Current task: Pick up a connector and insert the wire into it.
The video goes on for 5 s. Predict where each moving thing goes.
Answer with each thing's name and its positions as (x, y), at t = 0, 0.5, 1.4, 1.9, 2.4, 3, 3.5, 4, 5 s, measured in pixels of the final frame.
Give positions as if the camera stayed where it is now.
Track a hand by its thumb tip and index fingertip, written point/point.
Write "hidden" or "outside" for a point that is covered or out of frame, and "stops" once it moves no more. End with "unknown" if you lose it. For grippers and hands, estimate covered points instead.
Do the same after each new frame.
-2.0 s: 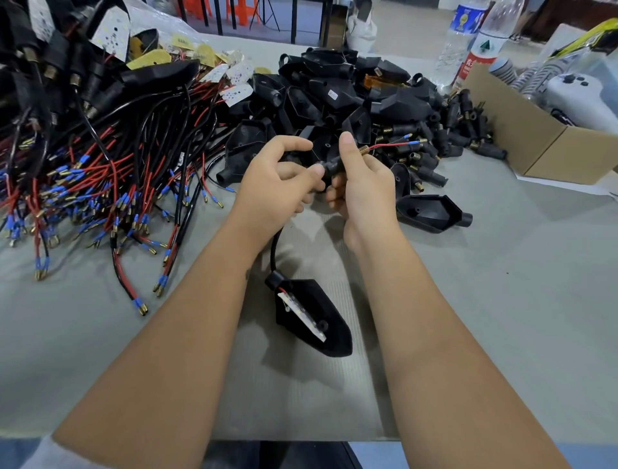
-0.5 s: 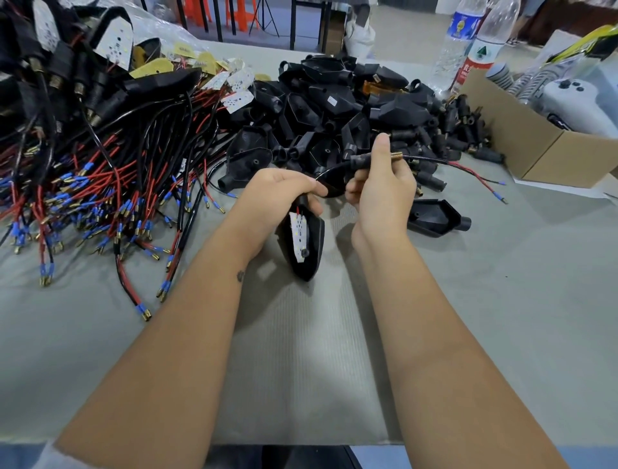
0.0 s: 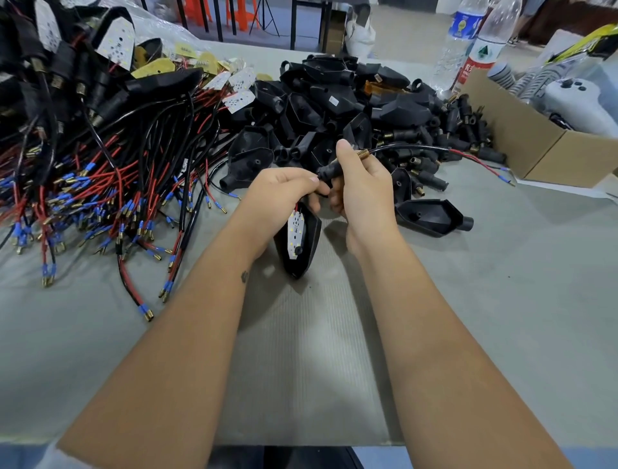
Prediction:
black mirror housing: (298, 240) (297, 226) (305, 223) (298, 216) (301, 213) (273, 162) (284, 175) (288, 177) (292, 176)
white LED panel with wire: (295, 233) (295, 218) (302, 221) (302, 212) (302, 204) (280, 153) (285, 170) (294, 167) (301, 180)
left hand: (313, 178)/(328, 194) (313, 172)/(325, 189) (328, 183)/(330, 176) (315, 177)/(325, 181) (307, 163)/(310, 163) (272, 147)/(281, 134) (264, 133)/(304, 152) (249, 127)/(305, 155) (309, 168)/(314, 151)
right hand: (339, 144)/(341, 170) (356, 137)/(348, 161) (358, 141)/(351, 166) (343, 148)/(340, 172) (348, 145)/(346, 168) (343, 156)/(334, 199) (308, 162)/(305, 164) (316, 157)/(315, 161) (317, 159)/(336, 159)

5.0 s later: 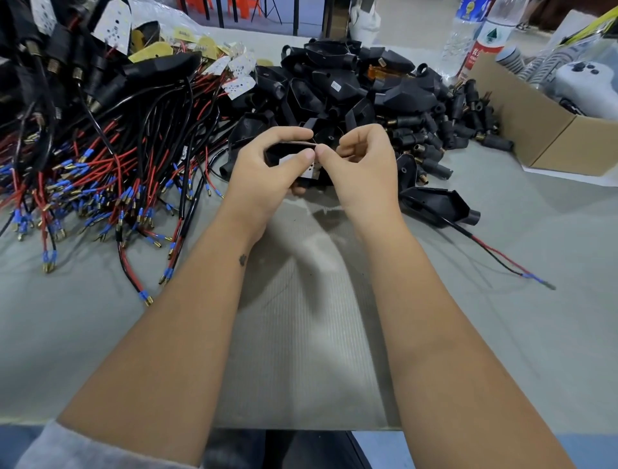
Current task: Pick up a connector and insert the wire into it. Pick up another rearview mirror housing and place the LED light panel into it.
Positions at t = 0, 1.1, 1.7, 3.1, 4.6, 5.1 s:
black mirror housing: (293, 161) (283, 170) (288, 166) (279, 156) (272, 145) (105, 67)
white LED panel with wire: (301, 166) (287, 169) (294, 159) (282, 155) (274, 149) (102, 63)
black cylindrical connector: hidden hidden hidden hidden (311, 211) (149, 176)
left hand: (310, 154)/(315, 137) (275, 156)/(297, 148) (281, 185)/(302, 156) (264, 149)/(278, 132) (256, 120)/(267, 129) (66, 13)/(114, 55)
right hand: (318, 145)/(337, 145) (294, 177)/(298, 162) (299, 164)/(302, 154) (332, 144)/(321, 137) (278, 170)/(276, 163) (152, 199)/(178, 217)

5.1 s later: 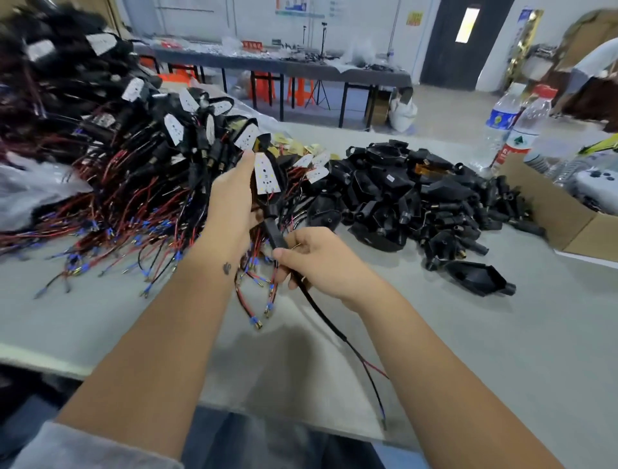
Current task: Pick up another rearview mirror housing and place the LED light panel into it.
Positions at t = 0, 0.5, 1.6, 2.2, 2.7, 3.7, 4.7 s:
black mirror housing: (267, 176) (214, 137) (234, 185) (232, 178) (227, 173) (222, 183) (212, 181)
white LED panel with wire: (266, 174) hidden (247, 184) (230, 170) (218, 171) (221, 182) (214, 180)
black cylindrical connector: (277, 239) hidden hidden hidden hidden hidden (185, 224)
left hand: (252, 149)/(267, 167) (210, 133)/(220, 126) (222, 178)/(207, 164) (227, 173)/(227, 170) (205, 170)/(210, 170) (207, 181)/(211, 185) (263, 178)/(275, 167)
right hand: (277, 253)/(288, 267) (215, 152)/(217, 173) (267, 190)/(262, 182) (249, 188)/(243, 167) (249, 185)/(243, 173) (224, 189)/(228, 184) (319, 222)/(309, 226)

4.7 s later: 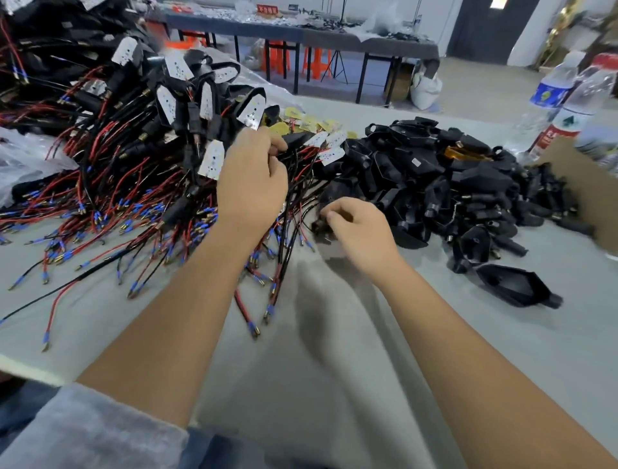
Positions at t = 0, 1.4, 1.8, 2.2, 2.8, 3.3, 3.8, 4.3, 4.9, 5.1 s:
yellow-backed white LED panel with wire: hidden hidden (372, 156) (390, 177) (473, 179) (565, 229) outside (599, 377) outside outside
black mirror housing: (406, 238) (406, 238) (406, 238) (406, 238) (406, 238) (406, 238) hidden hidden (380, 245) (372, 247)
left hand: (267, 159)/(281, 147) (303, 204)/(299, 185) (336, 187)/(337, 191) (380, 224)/(382, 224) (356, 205)/(360, 212) (364, 228)/(373, 228) (376, 229)/(384, 231) (366, 226)/(374, 236) (398, 248)/(391, 201) (376, 246)/(389, 225)
right hand: (331, 213)/(319, 216) (355, 242)/(341, 248) (378, 223)/(362, 224) (403, 209)/(389, 212) (422, 212)/(414, 218) (456, 210)/(464, 223) (409, 218)/(399, 227) (410, 222)/(399, 231) (454, 213)/(432, 217) (444, 210)/(428, 210)

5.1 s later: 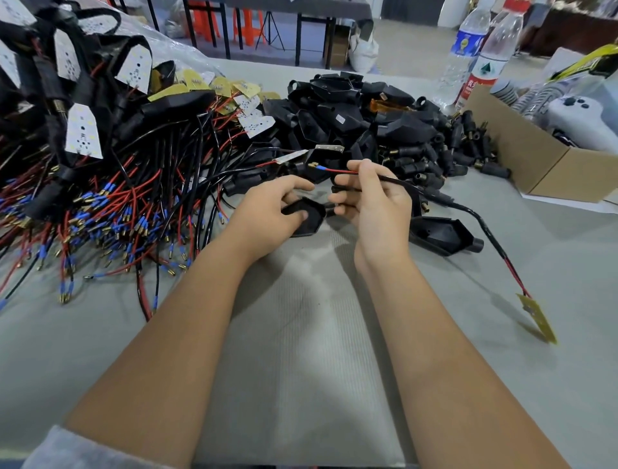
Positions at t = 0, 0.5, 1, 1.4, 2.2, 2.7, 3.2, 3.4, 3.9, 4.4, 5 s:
yellow-backed white LED panel with wire: (538, 318) (533, 316) (518, 306) (514, 303) (517, 299) (517, 300) (514, 303) (515, 303) (492, 286) (530, 289) (539, 264)
black mirror housing: (304, 217) (291, 199) (296, 203) (298, 187) (315, 175) (318, 177) (333, 173) (336, 170) (326, 176) (340, 181) (345, 181)
left hand: (303, 214)/(314, 190) (283, 184)/(286, 167) (278, 187)/(287, 170) (283, 178)/(281, 165) (285, 192)/(301, 165) (284, 187)/(304, 165) (299, 188)/(302, 166) (305, 189)/(300, 172) (286, 180)/(286, 176) (304, 197)/(304, 182) (314, 204)/(325, 194)
right hand: (364, 165)/(348, 167) (346, 167)/(339, 173) (325, 179)/(322, 179) (324, 180)/(320, 183) (333, 177)/(327, 180) (330, 176)/(326, 180) (322, 179)/(317, 179) (320, 179)/(317, 175) (357, 170)/(346, 177) (354, 161)/(348, 175) (345, 170)/(342, 186)

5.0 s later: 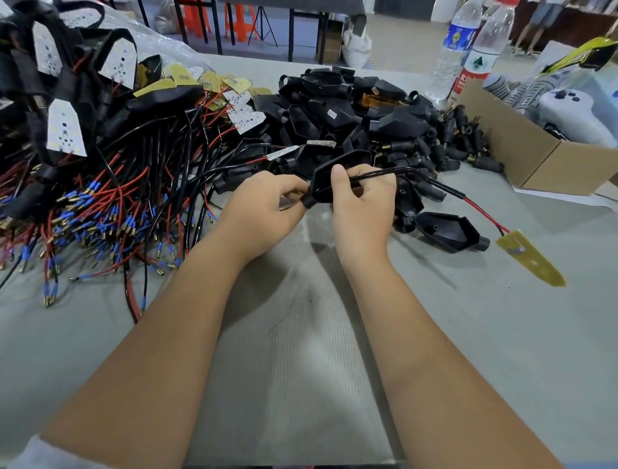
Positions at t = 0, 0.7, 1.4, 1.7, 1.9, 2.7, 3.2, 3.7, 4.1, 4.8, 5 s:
yellow-backed white LED panel with wire: (530, 257) (439, 273) (413, 200) (435, 197) (411, 207) (374, 159) (382, 161) (375, 161) (371, 172) (370, 167) (365, 170)
black mirror housing: (336, 176) (320, 168) (314, 165) (320, 170) (318, 165) (316, 172) (320, 171) (313, 168) (311, 178) (315, 175) (315, 175)
left hand: (305, 200)/(317, 190) (278, 166)/(294, 169) (264, 156)/(285, 156) (289, 151)/(286, 184) (292, 144)/(281, 166) (299, 181)/(294, 203) (294, 163)/(285, 187) (278, 155)/(271, 183) (280, 160)/(271, 179) (282, 160)/(272, 184) (289, 160)/(278, 185)
right hand: (336, 165)/(333, 181) (327, 159)/(317, 167) (333, 152)/(319, 150) (330, 153)/(328, 140) (318, 160)/(326, 138) (307, 181)/(324, 143) (309, 165)/(329, 158) (331, 163)/(339, 169) (376, 153)/(367, 177) (366, 169)/(372, 161) (365, 170)/(364, 165)

